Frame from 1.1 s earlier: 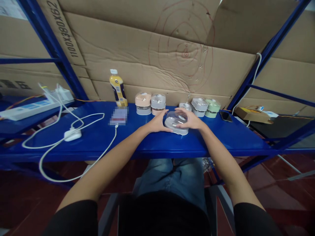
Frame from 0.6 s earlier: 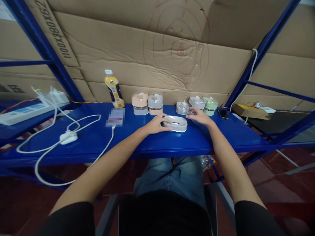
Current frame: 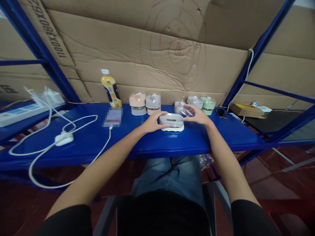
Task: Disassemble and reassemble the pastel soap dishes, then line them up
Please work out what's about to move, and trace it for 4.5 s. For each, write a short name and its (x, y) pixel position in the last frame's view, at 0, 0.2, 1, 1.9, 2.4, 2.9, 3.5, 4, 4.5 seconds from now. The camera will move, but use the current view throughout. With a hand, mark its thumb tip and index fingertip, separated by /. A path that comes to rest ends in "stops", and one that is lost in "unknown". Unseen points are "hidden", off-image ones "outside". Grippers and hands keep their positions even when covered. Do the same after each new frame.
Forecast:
clear soap dish lid: (187, 111) (174, 117) (170, 120) (166, 109) (167, 105) stops
gray soap dish tray: (171, 120) (173, 124) (170, 125) (166, 114) (167, 108) stops
white soap dish base: (173, 128) (173, 128) (171, 130) (167, 119) (167, 116) (167, 113) (167, 113) (167, 113) hidden
clear soap dish lid: (153, 98) (153, 98) (153, 98) (153, 98) (152, 98) (163, 94) (170, 116) (189, 113) (190, 107)
gray soap dish tray: (153, 103) (153, 103) (153, 103) (153, 103) (152, 103) (162, 97) (169, 121) (172, 125) (167, 115)
white soap dish base: (154, 108) (154, 108) (154, 108) (154, 108) (152, 108) (161, 101) (172, 127) stops
left hand: (168, 126)/(168, 114) (171, 130)/(169, 112) (168, 133)/(168, 113) (158, 116)/(157, 114) (149, 112)/(151, 111) (153, 105)/(149, 106) (169, 126)/(166, 110) (171, 133)/(172, 118) (167, 120)/(167, 116)
right hand: (183, 120)/(182, 106) (177, 127)/(173, 111) (170, 131)/(167, 116) (172, 117)/(174, 110) (156, 110)/(153, 96) (166, 104)/(167, 93) (173, 127)/(168, 115) (182, 116)/(179, 110) (186, 110)/(186, 104)

